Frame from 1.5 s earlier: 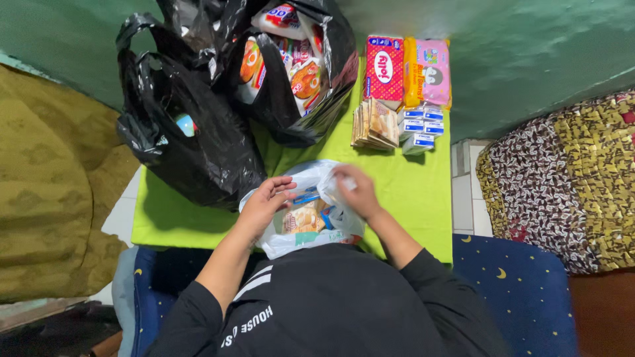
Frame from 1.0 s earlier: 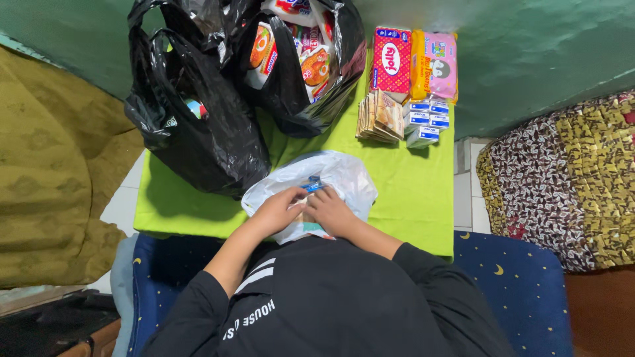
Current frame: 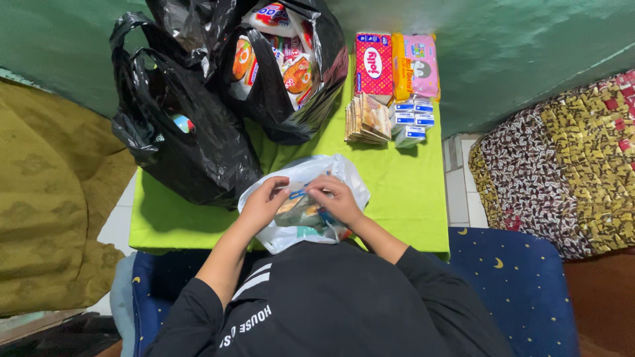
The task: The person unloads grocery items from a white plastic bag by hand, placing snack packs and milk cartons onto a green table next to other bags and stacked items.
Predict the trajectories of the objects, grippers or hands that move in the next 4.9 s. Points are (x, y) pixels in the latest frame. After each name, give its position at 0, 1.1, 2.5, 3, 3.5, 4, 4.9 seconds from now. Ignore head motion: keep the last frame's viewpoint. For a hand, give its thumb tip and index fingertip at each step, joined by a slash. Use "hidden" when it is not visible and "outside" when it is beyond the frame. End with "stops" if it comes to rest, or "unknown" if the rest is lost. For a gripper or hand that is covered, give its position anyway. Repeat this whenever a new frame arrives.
beige creamy latte sachet: (304, 206) (319, 180) (320, 171) (384, 162) (365, 161) stops
left hand: (288, 193)/(287, 182) (283, 174)/(298, 171) (308, 186)/(310, 172) (305, 198)/(309, 186) (303, 201)/(305, 191) (286, 210)/(291, 195) (286, 203)/(288, 188)
right hand: (313, 192)/(310, 189) (353, 188)/(351, 181) (337, 201)/(331, 181) (391, 171)/(391, 163) (371, 171)/(385, 165) (337, 185)/(334, 182) (304, 215)/(299, 208)

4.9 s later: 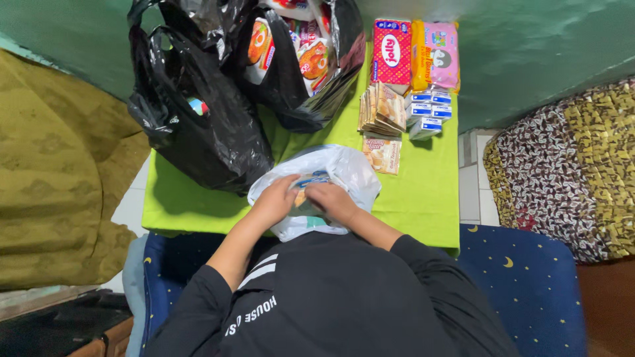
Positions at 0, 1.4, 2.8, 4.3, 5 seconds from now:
beige creamy latte sachet: (304, 197) (378, 154) (383, 147) (379, 152) (369, 152)
left hand: (296, 191)/(298, 175) (311, 188)/(312, 168) (306, 196)/(305, 179) (305, 221)/(305, 200) (299, 211)/(300, 191)
right hand: (313, 204)/(308, 196) (390, 171)/(390, 166) (393, 156)/(398, 153) (388, 165)/(397, 156) (365, 165)/(362, 160)

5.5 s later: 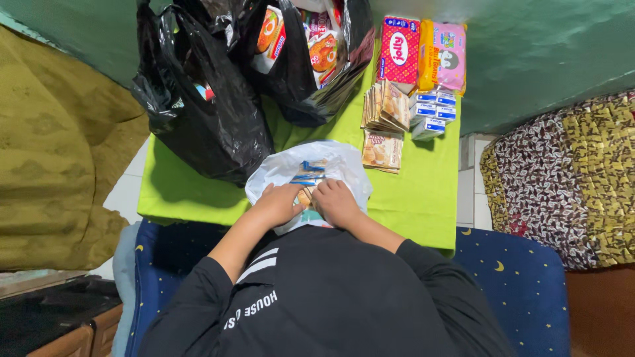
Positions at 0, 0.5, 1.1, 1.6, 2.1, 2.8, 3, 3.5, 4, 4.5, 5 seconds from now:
beige creamy latte sachet: (306, 196) (324, 177) (320, 174) (329, 160) (390, 154) (380, 149) stops
left hand: (302, 208)/(301, 187) (297, 172)/(292, 159) (302, 182)/(296, 151) (308, 171)/(298, 165) (314, 181)/(313, 173) (312, 182)/(312, 174) (313, 182)/(313, 175) (306, 182)/(307, 173) (306, 185)/(307, 176) (303, 183)/(304, 175) (293, 171)/(300, 172)
right hand: (319, 204)/(317, 196) (341, 172)/(342, 169) (356, 198)/(352, 190) (330, 195)/(323, 186) (396, 174)/(395, 176) (384, 163)/(379, 167) (383, 163)/(378, 169) (336, 186)/(335, 184) (321, 196)/(324, 188) (330, 192)/(329, 187) (346, 189)/(348, 179)

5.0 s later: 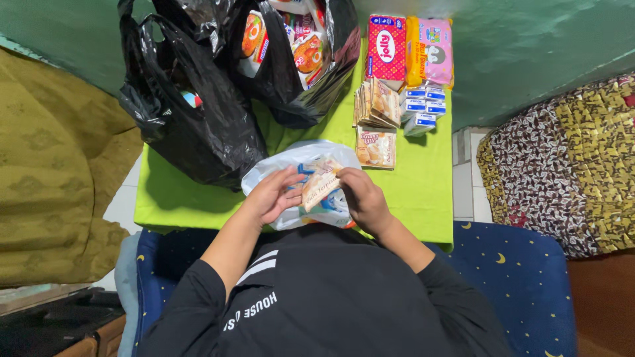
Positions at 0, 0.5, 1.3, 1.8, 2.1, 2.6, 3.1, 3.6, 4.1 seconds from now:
beige creamy latte sachet: (321, 186) (322, 167) (378, 147) stops
beige creamy latte sachet: hidden hidden hidden hidden hidden hidden hidden (314, 181) (301, 165)
left hand: (289, 171)/(296, 172) (300, 175)/(294, 158) (308, 182)/(306, 174) (305, 183)/(304, 174) (304, 181)/(302, 173) (301, 178)/(301, 171) (296, 181)/(297, 174) (307, 189)/(307, 174) (290, 169)/(291, 154)
right hand: (342, 187)/(342, 177) (343, 192)/(344, 169) (389, 166)/(386, 166) (385, 160)/(383, 164) (386, 159)/(383, 171) (329, 189)/(324, 186) (320, 188)/(318, 184) (316, 170)/(313, 161) (337, 182)/(330, 177)

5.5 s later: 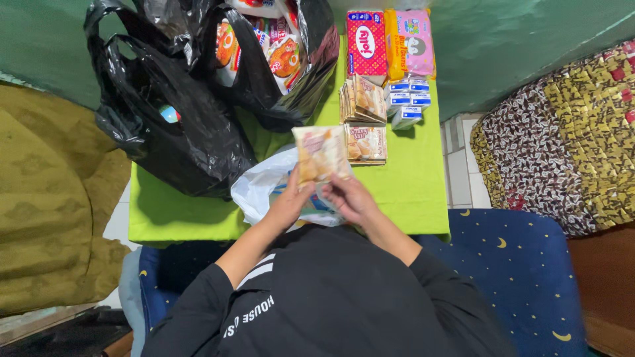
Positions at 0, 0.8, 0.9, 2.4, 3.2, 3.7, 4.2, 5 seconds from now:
beige creamy latte sachet: (321, 155) (367, 140) (366, 141) (364, 145) (364, 145) (364, 145) (364, 145) hidden
beige creamy latte sachet: hidden hidden hidden (301, 199) (294, 193) (290, 172) (311, 170) (370, 149)
left hand: (311, 186)/(305, 163) (303, 191)/(306, 178) (303, 191)/(307, 179) (304, 231)/(302, 225) (279, 180)/(293, 182) (281, 182)/(280, 163) (291, 180)/(292, 173) (296, 184)/(292, 172)
right hand: (335, 175)/(327, 175) (372, 153)/(379, 148) (371, 156)/(381, 144) (305, 202)/(315, 182) (301, 206)/(302, 199) (326, 187)/(329, 171) (336, 178)/(332, 176) (383, 162)/(380, 164)

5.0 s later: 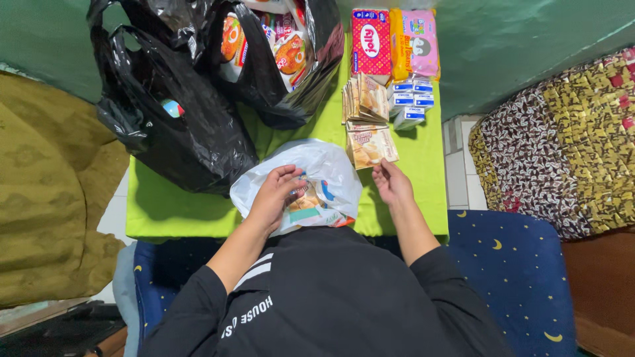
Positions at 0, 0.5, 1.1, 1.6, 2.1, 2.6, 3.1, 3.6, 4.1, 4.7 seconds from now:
blue milk sachet: (326, 191) (326, 191) (326, 191) (326, 191) (326, 191) (326, 191) (324, 190) (324, 199) (320, 186) (377, 151)
left hand: (298, 181)/(294, 168) (298, 181)/(297, 169) (296, 180)/(297, 169) (296, 181)/(296, 170) (296, 180)/(297, 170) (291, 179)/(291, 168) (291, 183)/(290, 171) (293, 187)/(293, 176) (307, 198)/(312, 184) (312, 191)/(314, 178)
right hand: (384, 160)/(381, 162) (378, 152)/(374, 159) (387, 147)/(397, 153) (385, 146)/(387, 140) (379, 145)/(387, 138) (372, 146)/(378, 137) (327, 194)/(326, 187) (326, 196)/(322, 190) (332, 170)/(330, 170) (391, 158)/(388, 151)

